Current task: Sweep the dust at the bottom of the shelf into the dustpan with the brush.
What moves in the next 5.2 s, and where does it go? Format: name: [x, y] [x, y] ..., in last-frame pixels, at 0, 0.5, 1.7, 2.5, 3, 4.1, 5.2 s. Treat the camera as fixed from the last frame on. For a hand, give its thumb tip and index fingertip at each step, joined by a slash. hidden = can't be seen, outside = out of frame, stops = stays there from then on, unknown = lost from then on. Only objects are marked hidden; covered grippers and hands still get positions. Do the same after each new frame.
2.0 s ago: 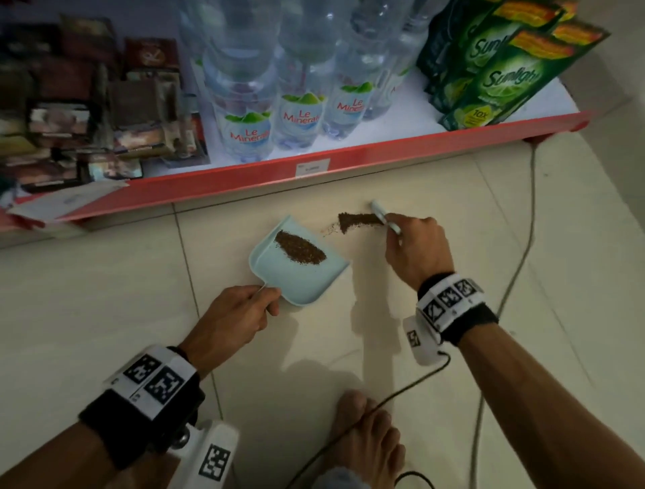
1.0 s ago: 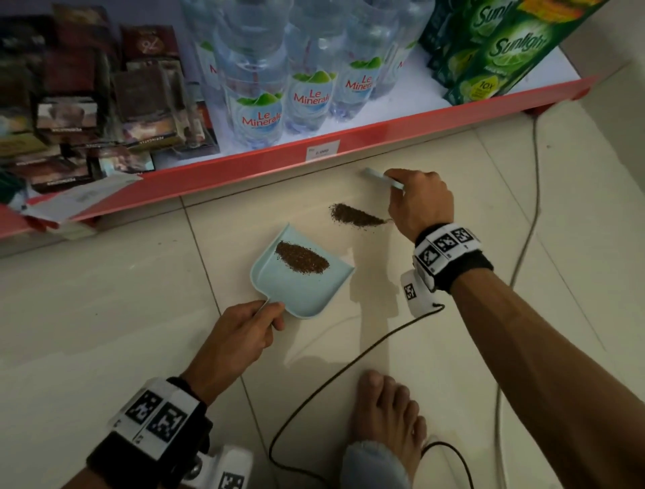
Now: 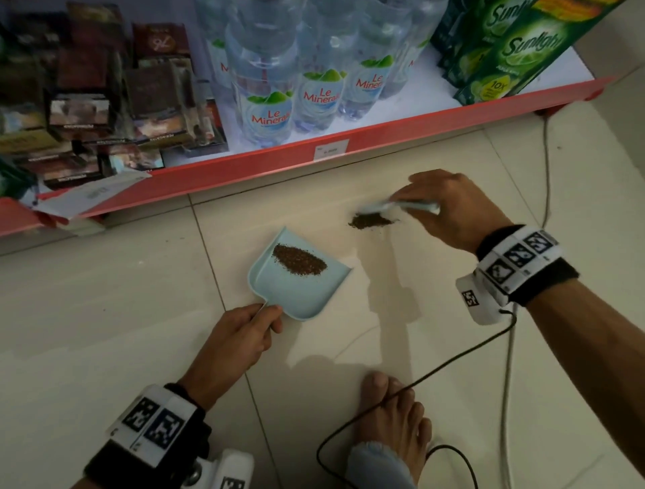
light blue dustpan: [298, 276] [318, 266] [327, 262] [358, 244] [360, 245] [349, 249] [318, 261]
small light blue hand brush: [393, 207] [402, 213] [410, 200] [391, 217] [384, 222] [369, 235] [383, 184]
left hand: [278, 304]/[276, 334] [297, 294]/[295, 323] [307, 287]/[303, 315] [344, 262]/[341, 285] [346, 261]/[346, 286] [339, 264]/[338, 288] [298, 285]/[294, 312]
right hand: [407, 205]/[392, 201] [405, 219]/[411, 230] [437, 174]/[421, 192] [397, 212]/[391, 210] [391, 221]/[386, 213] [379, 246]/[370, 234] [396, 204]/[386, 193]

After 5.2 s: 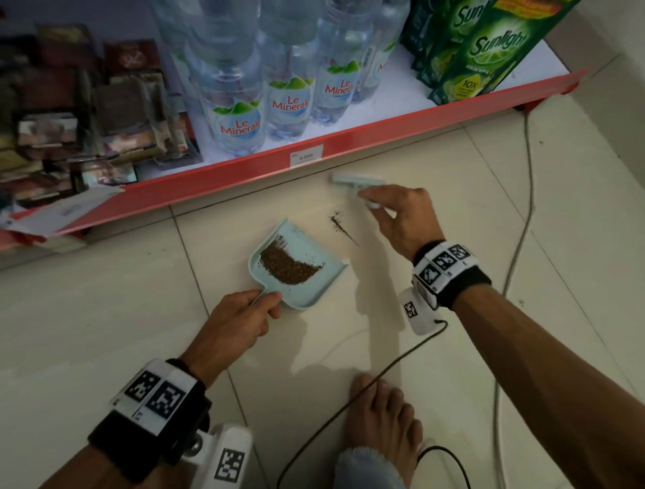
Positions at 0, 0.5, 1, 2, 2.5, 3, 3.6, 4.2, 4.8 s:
light blue dustpan: [296, 266] [288, 269] [285, 274] [287, 265] [275, 264] [276, 262] [275, 262] [282, 261] [272, 258]
small light blue hand brush: [359, 186] [382, 181] [380, 203] [420, 151] [378, 202] [375, 177] [375, 214] [363, 179] [387, 184]
left hand: [278, 291]/[274, 319] [269, 296]/[267, 325] [266, 301]/[263, 330] [267, 292]/[265, 320] [257, 292]/[254, 321] [258, 289]/[257, 320] [257, 290]/[255, 320] [264, 288]/[262, 318] [254, 286]/[254, 315]
right hand: [373, 205]/[362, 195] [404, 186]/[393, 179] [405, 204]/[394, 196] [432, 149]/[431, 156] [393, 201]/[381, 192] [390, 183]/[379, 176] [391, 210]/[378, 203] [376, 182]/[361, 171] [403, 184]/[391, 183]

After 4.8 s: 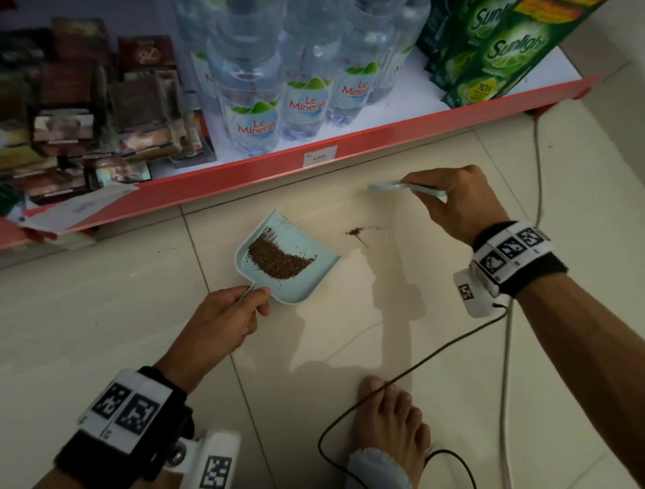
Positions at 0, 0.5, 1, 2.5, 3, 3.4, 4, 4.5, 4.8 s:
light blue dustpan: [285, 259] [293, 265] [289, 275] [336, 273] [339, 272] [338, 274] [335, 278] stops
small light blue hand brush: [401, 188] [424, 207] [387, 191] [398, 212] [381, 234] [373, 254] [372, 251] [358, 260] [366, 245]
left hand: [267, 287]/[266, 316] [274, 293]/[269, 323] [270, 303]/[267, 332] [320, 287]/[316, 316] [324, 287]/[319, 309] [323, 289]/[313, 312] [319, 296]/[312, 318] [318, 295]/[310, 315] [314, 298]/[304, 321]
right hand: [417, 188]/[405, 186] [436, 217]/[424, 214] [403, 200]/[390, 200] [413, 215]/[406, 213] [397, 233]/[394, 238] [393, 244]/[389, 254] [383, 244]/[390, 259] [372, 248]/[374, 258] [378, 240]/[384, 254]

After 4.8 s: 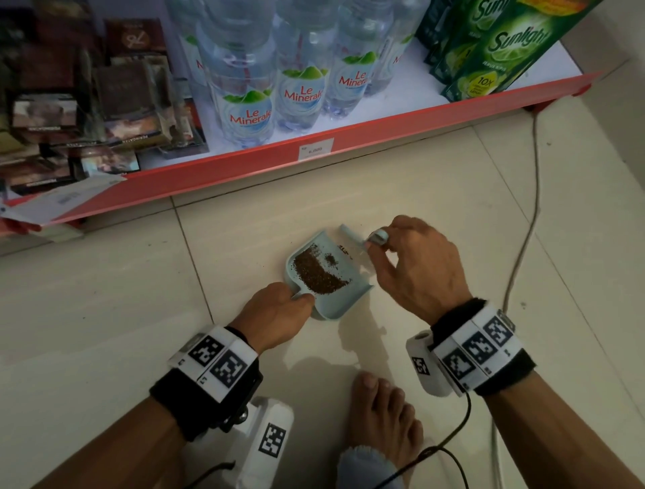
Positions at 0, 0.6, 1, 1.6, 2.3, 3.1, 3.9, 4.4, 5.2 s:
light blue dustpan: [326, 276] [321, 279] [318, 280] [314, 281] [311, 283] [306, 286] [302, 289] stops
small light blue hand brush: [361, 241] [360, 240] [356, 240] [372, 224] [352, 244] [333, 263] [324, 272] [327, 273] [340, 250]
left hand: [308, 294]/[298, 317] [301, 296]/[289, 315] [298, 298]/[288, 320] [297, 299]/[289, 318] [294, 302]/[283, 320] [287, 303]/[279, 324] [284, 305]/[271, 323] [283, 308]/[269, 323] [281, 310]/[270, 332]
right hand: [373, 235]/[379, 250] [374, 232]/[376, 242] [371, 234]/[371, 242] [386, 221]/[391, 236] [366, 238]/[366, 244] [346, 248]/[345, 256] [337, 255]/[338, 265] [331, 271]/[338, 285] [354, 245]/[355, 252]

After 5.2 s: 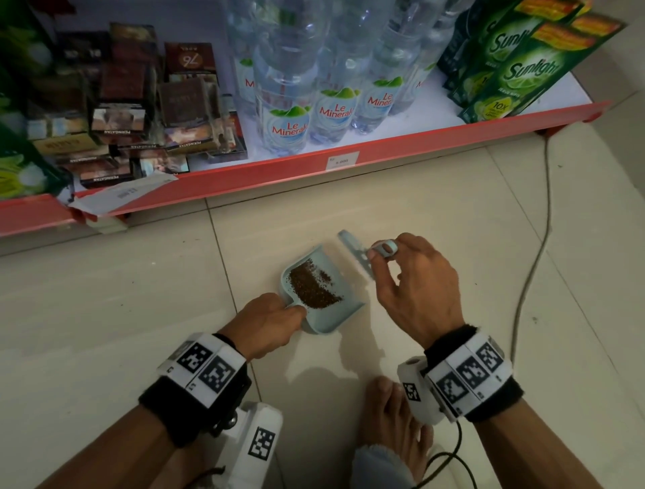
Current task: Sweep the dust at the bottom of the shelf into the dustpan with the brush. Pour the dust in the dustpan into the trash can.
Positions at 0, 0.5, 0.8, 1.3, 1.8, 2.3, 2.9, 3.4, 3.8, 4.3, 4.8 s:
light blue dustpan: [319, 291] [318, 292] [319, 291] [317, 293] [296, 282] [144, 300] outside outside hidden hidden hidden
small light blue hand brush: [362, 253] [368, 248] [350, 270] [341, 269] [328, 226] [122, 234] outside hidden hidden hidden hidden
left hand: [302, 308]/[292, 328] [300, 312]/[290, 327] [301, 311]/[290, 329] [299, 309]/[288, 333] [276, 301]/[267, 330] [123, 344]/[118, 386] outside outside unknown
right hand: [376, 249]/[375, 256] [383, 243]/[382, 252] [363, 256]/[363, 272] [355, 252]/[356, 271] [342, 207]/[344, 225] [121, 192]/[160, 227] outside unknown

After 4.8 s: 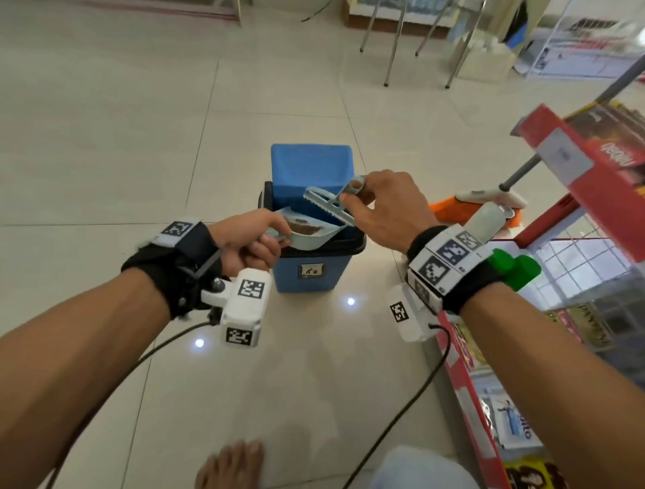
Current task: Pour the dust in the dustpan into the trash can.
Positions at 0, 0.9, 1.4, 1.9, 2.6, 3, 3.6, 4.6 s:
light blue dustpan: [304, 230] [316, 218] [309, 215] [310, 215] [307, 232] [280, 234] [203, 327] [221, 287]
small light blue hand brush: [332, 203] [336, 204] [334, 202] [342, 206] [341, 206] [344, 202] [228, 309] [239, 291]
blue swing lid of the trash can: [312, 176] [312, 180] [311, 186] [312, 186] [312, 188] [310, 193] [313, 209] [313, 209]
left hand: [291, 235]/[284, 239] [310, 198]/[297, 212] [303, 188]/[284, 201] [306, 185]/[281, 201] [294, 217]/[271, 226] [250, 223]/[240, 228] [182, 266]/[192, 279] [205, 269]/[194, 268]
right hand: [345, 189]/[353, 208] [338, 193]/[355, 209] [343, 188]/[361, 205] [348, 186]/[365, 208] [355, 189]/[357, 203] [370, 185]/[362, 192] [223, 272]/[236, 277] [244, 269]/[245, 270]

